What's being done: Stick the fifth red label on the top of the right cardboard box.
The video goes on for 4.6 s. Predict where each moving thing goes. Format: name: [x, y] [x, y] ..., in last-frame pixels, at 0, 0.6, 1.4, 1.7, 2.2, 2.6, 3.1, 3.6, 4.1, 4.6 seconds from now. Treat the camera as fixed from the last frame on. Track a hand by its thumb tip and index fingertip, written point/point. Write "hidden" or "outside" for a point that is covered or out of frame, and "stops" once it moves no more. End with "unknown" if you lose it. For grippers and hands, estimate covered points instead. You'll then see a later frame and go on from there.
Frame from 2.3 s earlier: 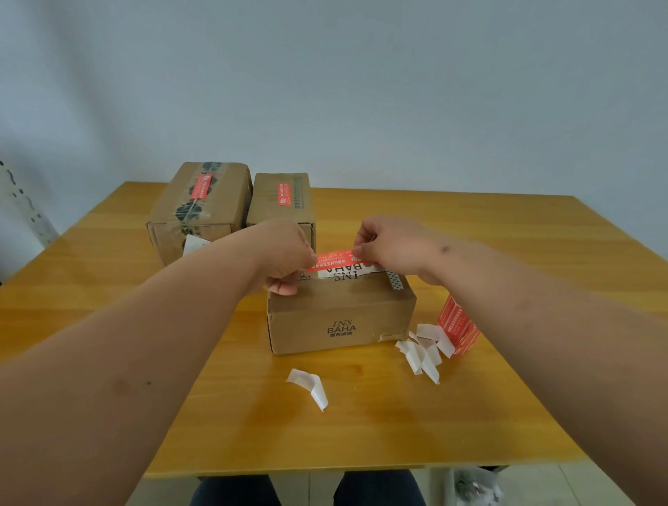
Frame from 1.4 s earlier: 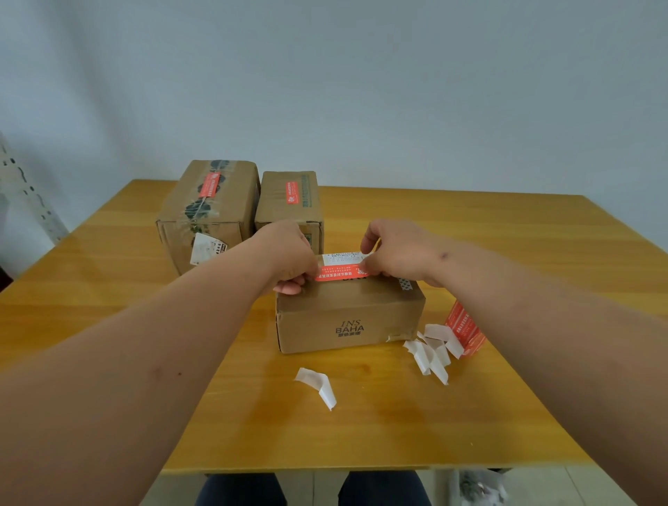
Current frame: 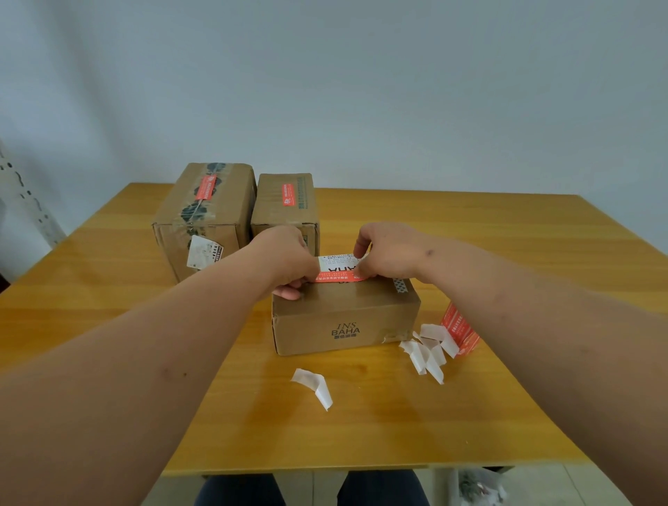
left hand: [312, 275]/[315, 266] [310, 267]/[324, 266] [316, 264]/[312, 269] [318, 264]/[309, 272] [320, 269]/[309, 273] [300, 268]/[304, 256] [328, 282]/[313, 268] [334, 275]/[315, 273] [296, 265]/[302, 254] [320, 325]/[310, 270]
right hand: [354, 267]/[352, 254] [350, 256]/[346, 240] [354, 265]/[350, 254] [354, 267]/[350, 255] [353, 268]/[350, 254] [362, 261]/[358, 250] [348, 274]/[355, 254] [336, 277]/[352, 259] [374, 259]/[362, 254] [364, 328]/[355, 270]

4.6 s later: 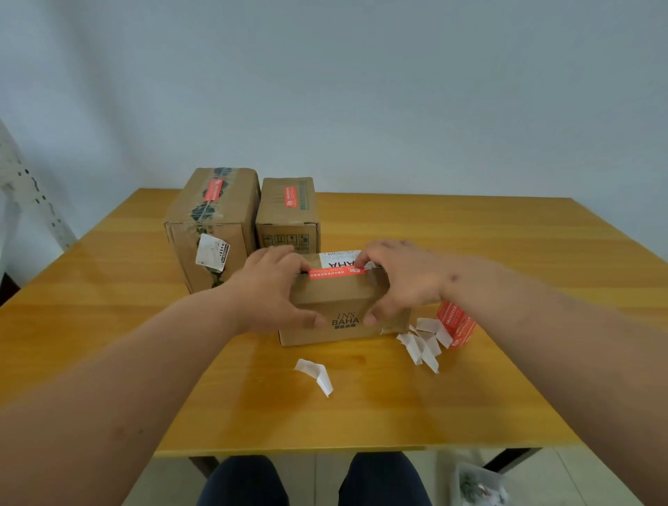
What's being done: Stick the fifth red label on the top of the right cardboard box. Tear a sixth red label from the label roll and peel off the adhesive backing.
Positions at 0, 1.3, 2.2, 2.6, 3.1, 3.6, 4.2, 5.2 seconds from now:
INS BAHA cardboard box: [342, 302] [339, 295] [329, 297] stops
roll of red labels: [456, 322] [456, 322] [465, 313] [468, 310] [461, 317] stops
left hand: [321, 316]/[311, 266] [317, 258]/[292, 254] [451, 300]/[442, 306] [468, 304]/[457, 314] [457, 283]/[452, 293] [451, 279]/[445, 290] [450, 282]/[436, 295] [452, 289]/[446, 299]
right hand: [362, 319]/[354, 266] [363, 263]/[372, 236] [471, 293]/[472, 298] [495, 297]/[481, 301] [472, 309]/[469, 303] [464, 299]/[459, 297] [453, 295]/[457, 295] [450, 291]/[463, 294]

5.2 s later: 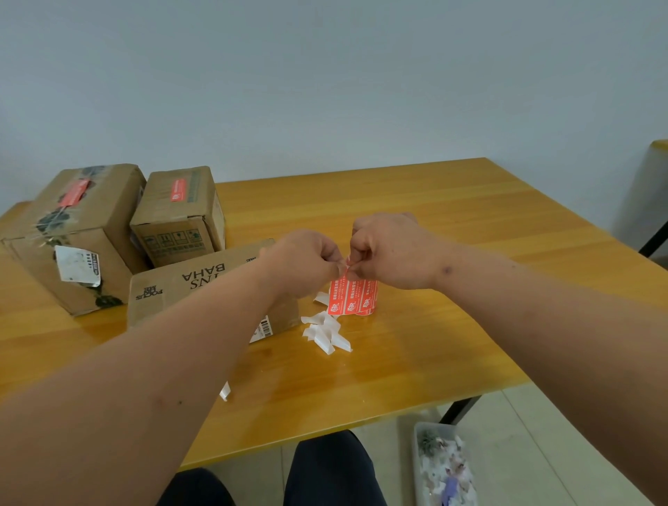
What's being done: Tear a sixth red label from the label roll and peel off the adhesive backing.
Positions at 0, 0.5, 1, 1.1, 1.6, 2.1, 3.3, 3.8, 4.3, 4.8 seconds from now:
red label: [337, 293] [339, 289] [338, 287] [337, 285] [338, 283] [334, 278] [334, 272] [333, 268] [332, 263] [328, 262]
left hand: [346, 265]/[342, 275] [345, 258]/[341, 270] [346, 259]/[341, 269] [346, 258]/[340, 270] [349, 257]/[344, 268] [344, 255]/[338, 268] [345, 255]/[331, 265] [338, 262]/[337, 264] [340, 256]/[335, 259] [338, 263]/[331, 266]
right hand: [344, 267]/[354, 268] [344, 268]/[342, 249] [346, 269]/[367, 267] [347, 269]/[367, 268] [343, 267]/[349, 258] [342, 267]/[361, 268] [336, 267]/[351, 266] [338, 274]/[361, 269] [341, 275]/[358, 269] [339, 270]/[350, 265]

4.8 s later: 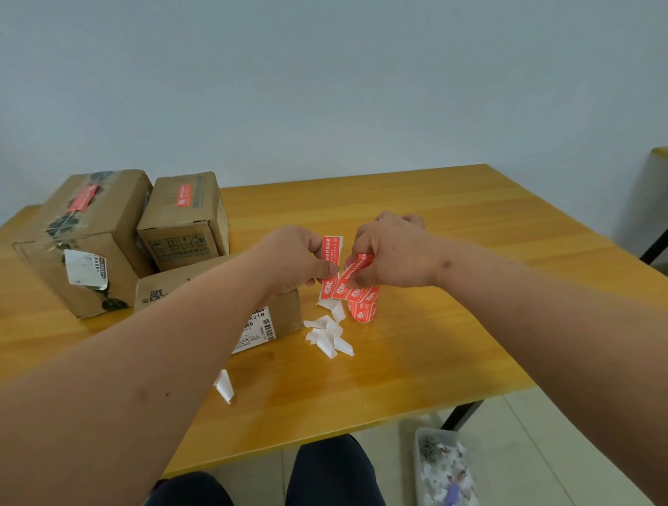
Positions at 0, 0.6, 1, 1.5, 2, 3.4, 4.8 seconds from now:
red label: [331, 267] [330, 269] [325, 263] [315, 254] [304, 260] [232, 244] [251, 241]
left hand: [340, 268]/[334, 271] [338, 280]/[335, 276] [333, 269]/[332, 268] [323, 256]/[317, 260] [309, 270]/[314, 266] [198, 242]/[204, 250] [197, 232]/[209, 232]
right hand: [341, 275]/[352, 270] [343, 279]/[354, 272] [343, 280]/[357, 275] [350, 286]/[359, 281] [307, 230]/[314, 234] [256, 244]/[264, 248] [254, 240]/[243, 241]

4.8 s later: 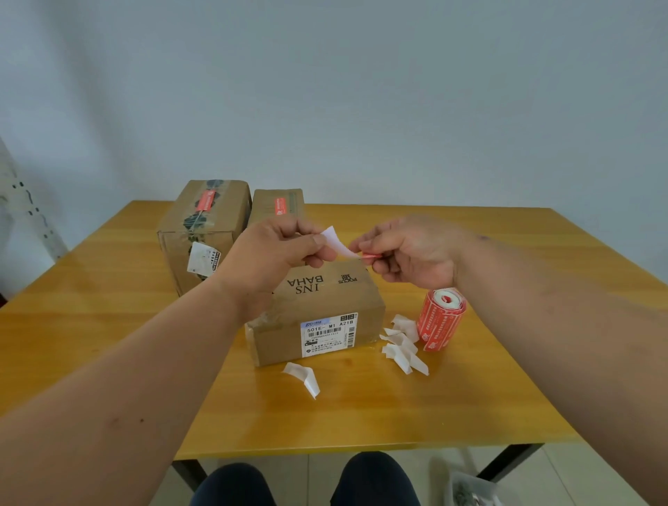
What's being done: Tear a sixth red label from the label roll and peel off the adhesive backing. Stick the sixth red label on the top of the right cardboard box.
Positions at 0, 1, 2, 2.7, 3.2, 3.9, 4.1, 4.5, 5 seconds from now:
red label: [360, 255] [332, 263] [315, 265] [311, 271] [312, 283] [311, 286] stops
left hand: [319, 241]/[327, 242] [329, 262]/[331, 256] [300, 268]/[298, 269] [290, 275]/[293, 270] [290, 281]/[291, 273] stops
right hand: [360, 254]/[354, 254] [336, 264]/[336, 261] [331, 262]/[332, 250] [331, 260]/[328, 263] [328, 271]/[327, 260] [325, 274]/[324, 265] stops

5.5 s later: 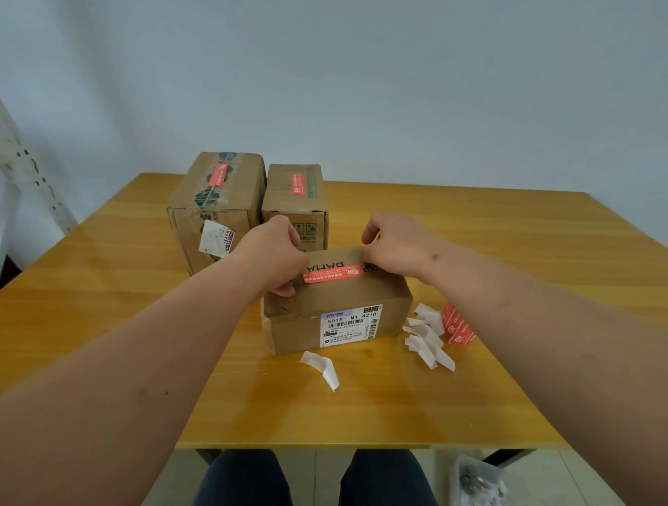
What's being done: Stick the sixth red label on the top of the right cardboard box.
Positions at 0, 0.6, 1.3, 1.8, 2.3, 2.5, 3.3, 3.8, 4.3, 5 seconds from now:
INS BAHA cardboard box: [337, 303] [337, 303] [337, 303] [337, 303] [337, 303] [337, 304] [340, 308] [384, 299] [402, 273] [361, 223]
red label: [333, 273] [330, 275] [328, 276] [331, 276] [332, 273] [333, 271] [345, 267] hidden hidden hidden
left hand: [307, 256]/[302, 241] [324, 274]/[307, 252] [312, 272]/[309, 252] [306, 266]/[306, 249] [307, 260]/[309, 247] [334, 305]/[315, 260] [310, 297]/[328, 264] [332, 270]/[302, 223] [354, 269]/[359, 225] [339, 230]/[342, 198]
right hand: [358, 250]/[359, 238] [333, 272]/[352, 249] [336, 272]/[352, 248] [354, 263]/[354, 251] [354, 262]/[357, 247] [347, 316]/[345, 250] [364, 322]/[355, 256] [390, 285]/[396, 301] [421, 231]/[409, 291] [378, 215]/[365, 224]

